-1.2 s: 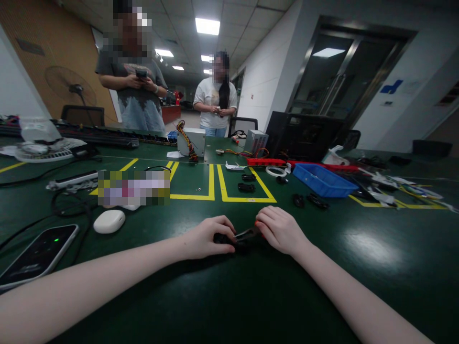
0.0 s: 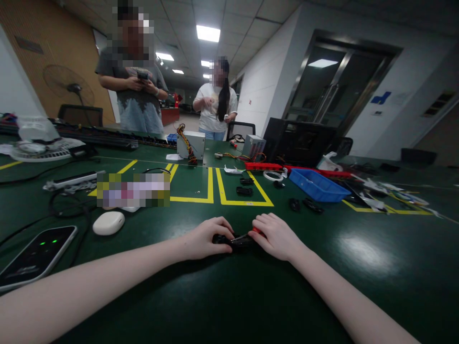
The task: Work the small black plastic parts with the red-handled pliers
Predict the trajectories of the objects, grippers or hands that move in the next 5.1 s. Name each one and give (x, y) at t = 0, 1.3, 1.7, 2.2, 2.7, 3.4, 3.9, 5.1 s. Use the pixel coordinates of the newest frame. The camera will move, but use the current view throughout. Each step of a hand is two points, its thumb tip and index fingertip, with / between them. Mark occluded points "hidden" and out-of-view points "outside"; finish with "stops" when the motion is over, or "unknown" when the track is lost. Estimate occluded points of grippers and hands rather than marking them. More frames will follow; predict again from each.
small black plastic part: (231, 241) (239, 242) (239, 242) (240, 242) (236, 241) (233, 242) (233, 242) (239, 241)
left hand: (232, 251)/(236, 245) (229, 247)/(247, 237) (229, 247)/(245, 239) (230, 248)/(241, 239) (230, 249)/(240, 240) (230, 251)/(237, 247) (230, 252)/(238, 247) (228, 248)/(244, 235)
right hand: (248, 230)/(257, 236) (251, 228)/(260, 236) (252, 230)/(260, 233) (254, 226)/(261, 231) (259, 223)/(262, 226) (255, 226)/(260, 231) stops

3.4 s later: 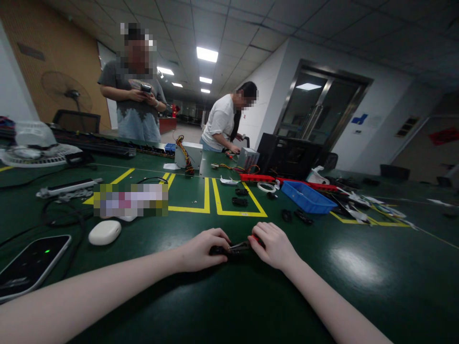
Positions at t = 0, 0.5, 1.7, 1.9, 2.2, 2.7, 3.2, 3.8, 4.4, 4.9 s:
left hand: (226, 260)/(233, 256) (226, 261)/(233, 257) (224, 258)/(239, 245) (225, 256)/(236, 244) (224, 255)/(238, 244) (225, 254)/(234, 252) (225, 255)/(234, 253) (225, 253)/(233, 250) (226, 249)/(234, 246) (224, 256)/(235, 246)
right hand: (250, 235)/(254, 241) (249, 236)/(254, 241) (250, 236)/(255, 243) (250, 235)/(255, 243) (249, 235)/(254, 243) (253, 233)/(256, 237) (251, 234)/(256, 239) (251, 234)/(256, 242) (246, 247)/(255, 243) (250, 247)/(256, 245)

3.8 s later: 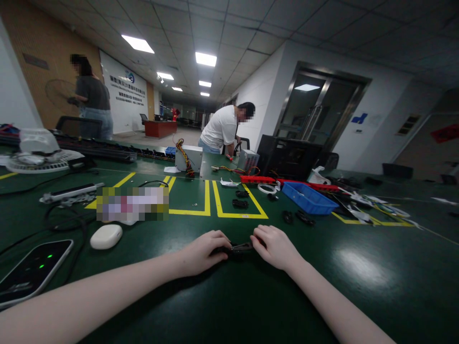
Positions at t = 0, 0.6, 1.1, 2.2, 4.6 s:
left hand: (225, 256)/(234, 252) (226, 251)/(234, 248) (224, 258)/(235, 249) (227, 254)/(239, 246) (270, 256)/(276, 247)
right hand: (251, 236)/(257, 244) (247, 249)/(255, 245) (251, 249)/(256, 247) (251, 249)/(257, 247) (262, 239)/(261, 227)

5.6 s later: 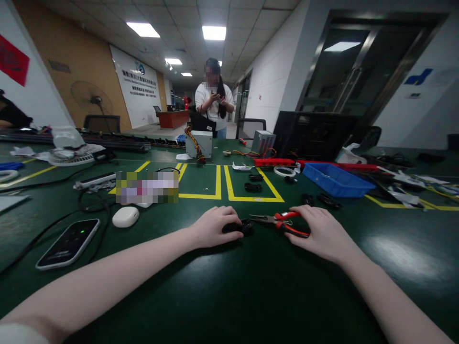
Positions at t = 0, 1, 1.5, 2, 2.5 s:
left hand: (241, 236)/(244, 227) (235, 227)/(243, 226) stops
right hand: (288, 231)/(290, 212) (284, 237)/(283, 218) (283, 238)/(283, 221) (280, 238)/(280, 221) (279, 239)/(280, 225)

